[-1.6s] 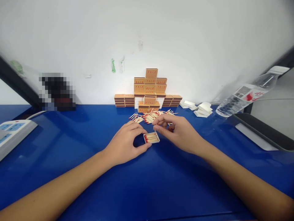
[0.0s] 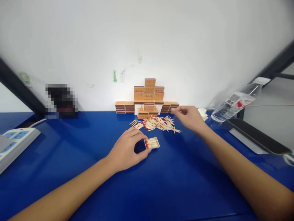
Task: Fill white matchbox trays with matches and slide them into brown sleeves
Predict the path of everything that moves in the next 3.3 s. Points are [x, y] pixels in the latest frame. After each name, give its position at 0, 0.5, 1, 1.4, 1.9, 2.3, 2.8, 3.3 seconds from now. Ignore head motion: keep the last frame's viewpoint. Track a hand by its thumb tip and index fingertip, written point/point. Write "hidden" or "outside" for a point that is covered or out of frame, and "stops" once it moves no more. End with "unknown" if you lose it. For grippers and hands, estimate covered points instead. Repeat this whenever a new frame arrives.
white matchbox tray with matches: [152, 143] [146, 133] [147, 130] [147, 129] [146, 129] hidden hidden hidden
brown matchbox sleeve: [175, 103] [176, 100] [158, 123] [158, 124] [157, 127] [146, 129] [145, 133] [125, 101]
left hand: [150, 148]/[149, 141] [144, 139]/[143, 131] [144, 136]/[144, 127] [144, 136]/[144, 127] [145, 135]/[144, 125] [146, 139]/[142, 123] [148, 143]/[147, 124] [122, 104]/[120, 100]
right hand: [170, 109]/[173, 115] [177, 98]/[183, 102] [158, 120]/[166, 128] [161, 120]/[166, 129] [160, 123]/[167, 133] [152, 133]/[145, 130] [155, 138]/[144, 127] [164, 124]/[159, 124]

